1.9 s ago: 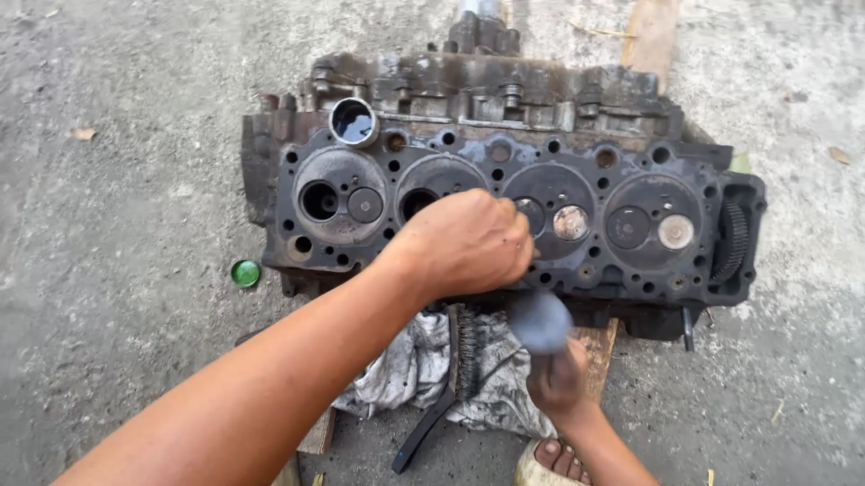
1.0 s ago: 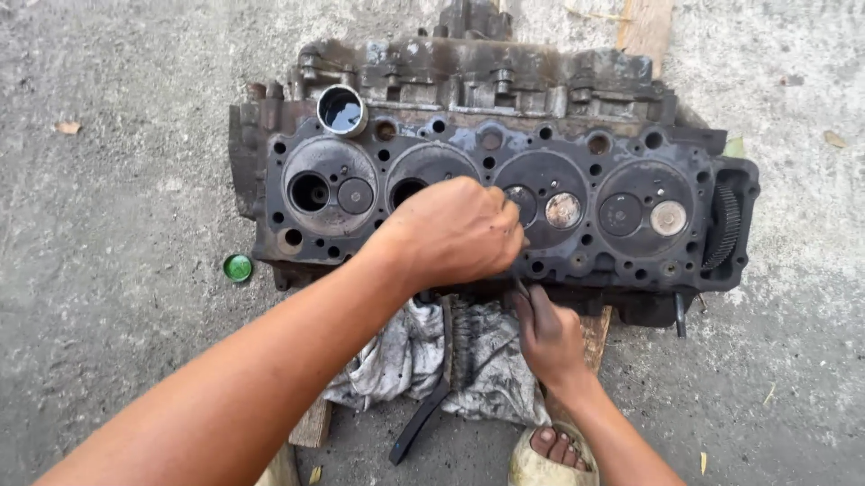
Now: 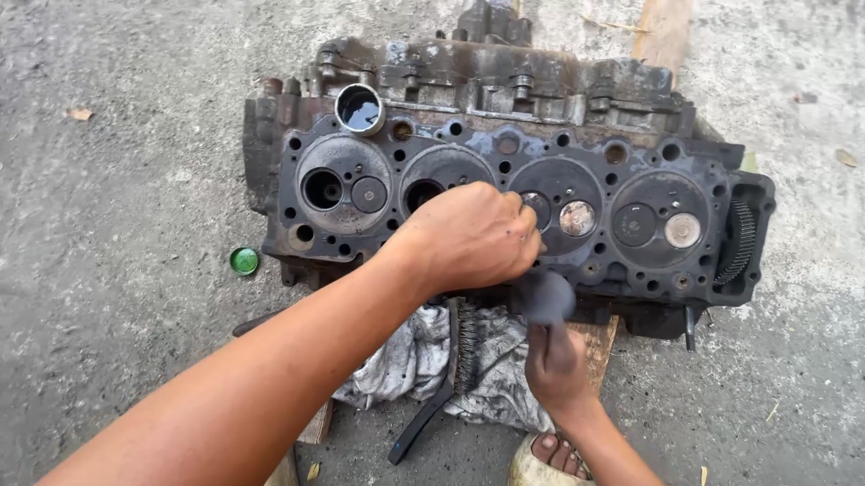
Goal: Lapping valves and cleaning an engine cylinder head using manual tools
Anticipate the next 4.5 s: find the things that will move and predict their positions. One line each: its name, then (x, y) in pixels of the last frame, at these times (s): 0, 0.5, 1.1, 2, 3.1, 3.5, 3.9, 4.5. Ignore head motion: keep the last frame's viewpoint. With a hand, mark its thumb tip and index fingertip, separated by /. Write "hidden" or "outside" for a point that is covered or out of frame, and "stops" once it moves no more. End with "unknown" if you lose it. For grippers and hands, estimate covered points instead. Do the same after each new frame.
large dark engine valve: (545, 301) (515, 293) (543, 325) (552, 322) (542, 346) stops
left hand: (515, 237)/(500, 237) (511, 234)/(498, 234) (554, 240)/(536, 194) (447, 296)/(443, 272) (510, 321)/(512, 313) (514, 320)/(517, 309) (513, 321)/(518, 309) (505, 314)/(514, 306)
right hand: (536, 328)/(532, 327) (511, 305)/(518, 310) (560, 343)/(583, 385) (561, 342)/(559, 377) (556, 371)/(572, 409) (553, 371)/(566, 411) (551, 372)/(563, 414) (548, 369)/(557, 411)

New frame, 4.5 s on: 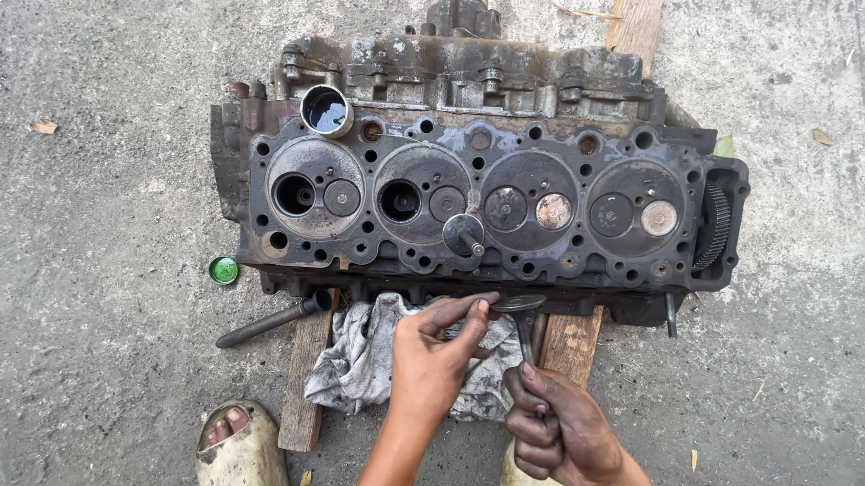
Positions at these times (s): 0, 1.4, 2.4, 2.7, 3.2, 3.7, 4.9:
large dark engine valve: (524, 340) (532, 363) (529, 348) (486, 315) (493, 297) (474, 316) (486, 300)
smaller engine valve with shiny stem: (466, 238) (447, 242) (453, 238) (460, 237) (461, 245) stops
left hand: (487, 311)/(496, 302) (459, 274)/(460, 255) (466, 270)/(467, 251) (478, 277)/(474, 254) stops
right hand: (534, 363)/(543, 405) (511, 364)/(496, 350) (482, 314)/(483, 317) (486, 333)/(483, 332) (482, 325)/(482, 316) (475, 340)/(472, 322) (481, 328)/(484, 323)

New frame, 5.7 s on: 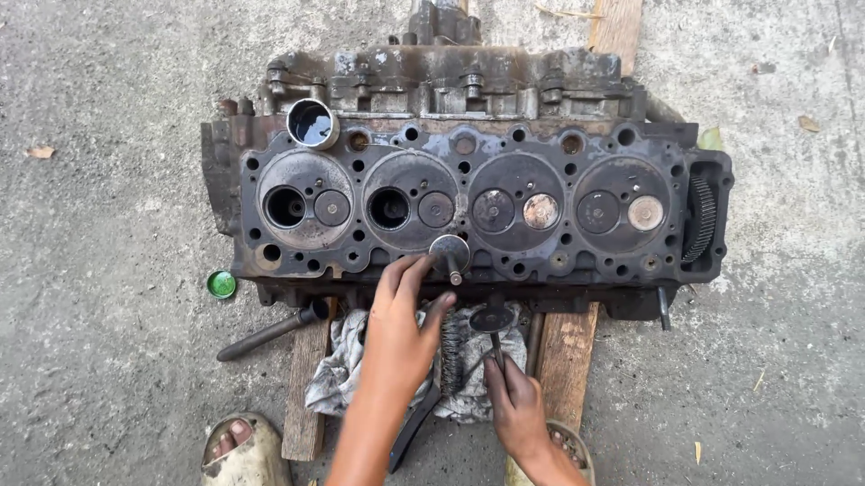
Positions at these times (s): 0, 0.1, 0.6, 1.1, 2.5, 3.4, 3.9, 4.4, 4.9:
large dark engine valve: (495, 337) (495, 344) (498, 337) (498, 339) (471, 303) (498, 367) (468, 301) (471, 292) (491, 324)
smaller engine valve with shiny stem: (451, 261) (448, 268) (447, 267) (450, 268) (436, 262) stops
left hand: (451, 300)/(430, 258) (465, 285)/(432, 262) (451, 282)/(428, 262) (436, 284)/(427, 257) (418, 300)/(439, 264) stops
right hand: (492, 368)/(483, 383) (491, 373)/(482, 389) (493, 366)/(488, 389) (492, 366)/(486, 389) (479, 343)/(477, 353) (473, 353)/(462, 338) (471, 329)/(470, 331) (478, 336)/(475, 335) (483, 339)/(475, 323)

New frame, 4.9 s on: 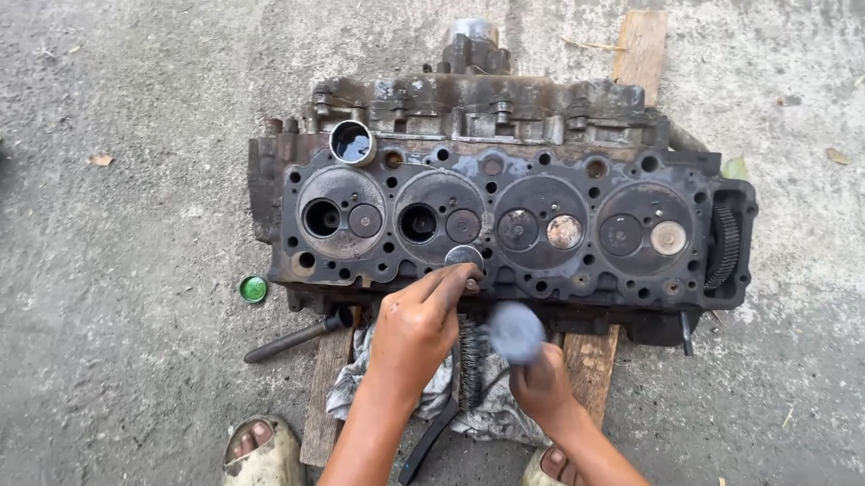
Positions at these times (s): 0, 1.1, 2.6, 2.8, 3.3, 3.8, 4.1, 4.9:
large dark engine valve: (516, 335) (505, 308) (495, 312) (492, 311) (492, 333) (493, 311) (492, 308) (498, 316)
right hand: (507, 350)/(501, 333) (506, 333)/(509, 336) (503, 334)/(506, 330) (503, 347)/(496, 336) (497, 349)/(497, 345) (498, 334)/(505, 336) (500, 336)/(502, 332) (503, 347)/(501, 344)

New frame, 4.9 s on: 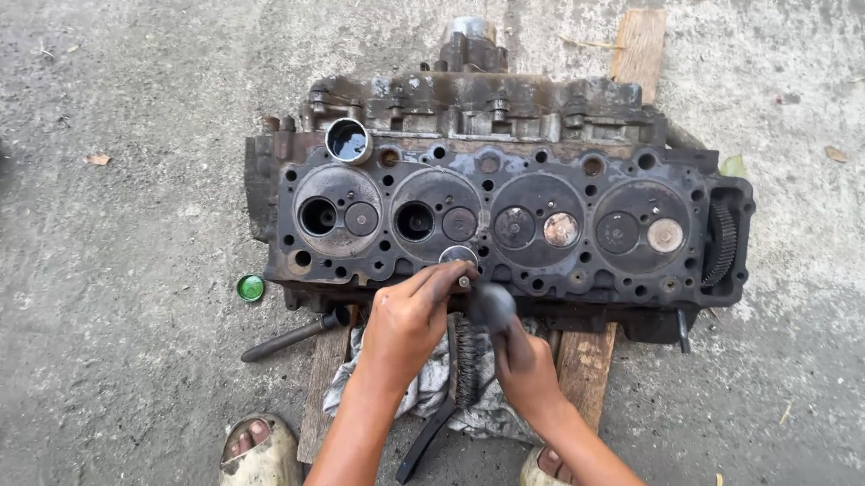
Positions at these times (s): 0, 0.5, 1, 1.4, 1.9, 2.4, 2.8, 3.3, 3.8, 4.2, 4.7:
large dark engine valve: (493, 309) (507, 305) (538, 350) (499, 307) (514, 329) (527, 319) (503, 291) (508, 294) (514, 296) (504, 297) (495, 324)
smaller engine valve with shiny stem: (459, 263) (473, 260) (477, 261) (480, 258) (478, 258) (474, 255) (476, 253) (475, 257) (478, 259) stops
left hand: (448, 296)/(466, 263) (464, 286)/(475, 258) (472, 288)/(482, 262) (471, 286)/(483, 259) (470, 283)/(482, 257) (468, 285)/(480, 256) (465, 285)/(479, 256) (463, 278)/(480, 255) (469, 285)/(481, 260) stops
right hand: (499, 340)/(497, 337) (506, 341)/(502, 343) (520, 349)/(510, 339) (502, 328)/(507, 330) (507, 343)/(505, 345) (512, 332)/(508, 331) (506, 315)/(510, 315) (515, 319)/(515, 319) (512, 318)/(516, 319) (510, 333)/(510, 334) (500, 339)/(498, 332)

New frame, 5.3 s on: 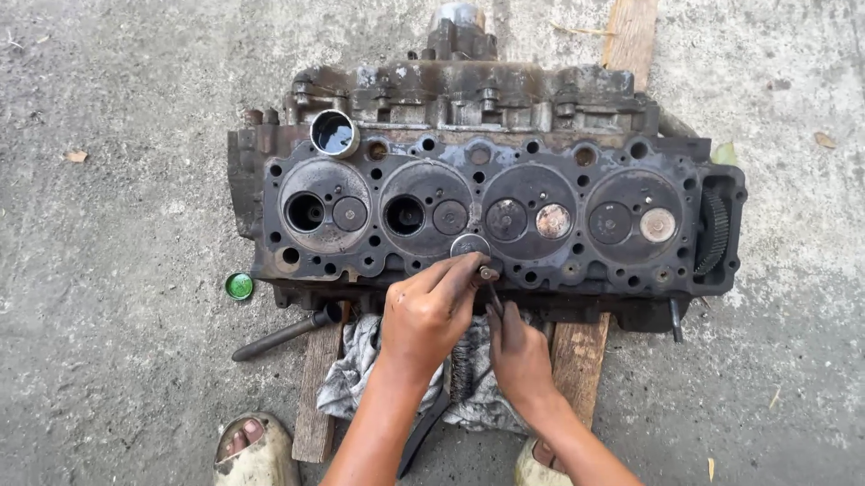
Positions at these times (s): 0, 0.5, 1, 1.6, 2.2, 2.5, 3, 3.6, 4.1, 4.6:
large dark engine valve: (493, 297) (586, 187) (552, 203) (398, 182) (345, 171) (334, 169) (338, 184) (334, 176) (341, 181) (325, 190)
smaller engine valve with shiny stem: (474, 257) (476, 257) (364, 314) (288, 364) (292, 349) (305, 346) (319, 337) stops
left hand: (467, 283)/(476, 256) (465, 303)/(455, 271) (321, 343)/(313, 328) (258, 399)/(258, 392) (275, 382)/(301, 391) (286, 373)/(312, 387) (303, 363)/(328, 376) stops
right hand: (494, 320)/(497, 319) (601, 230)/(605, 210) (585, 224)/(577, 204) (364, 204)/(363, 200) (339, 197)/(321, 184) (330, 195)/(327, 181) (332, 194)/(333, 198) (339, 197)/(332, 196) (329, 184)/(343, 183) (337, 191)/(349, 200)

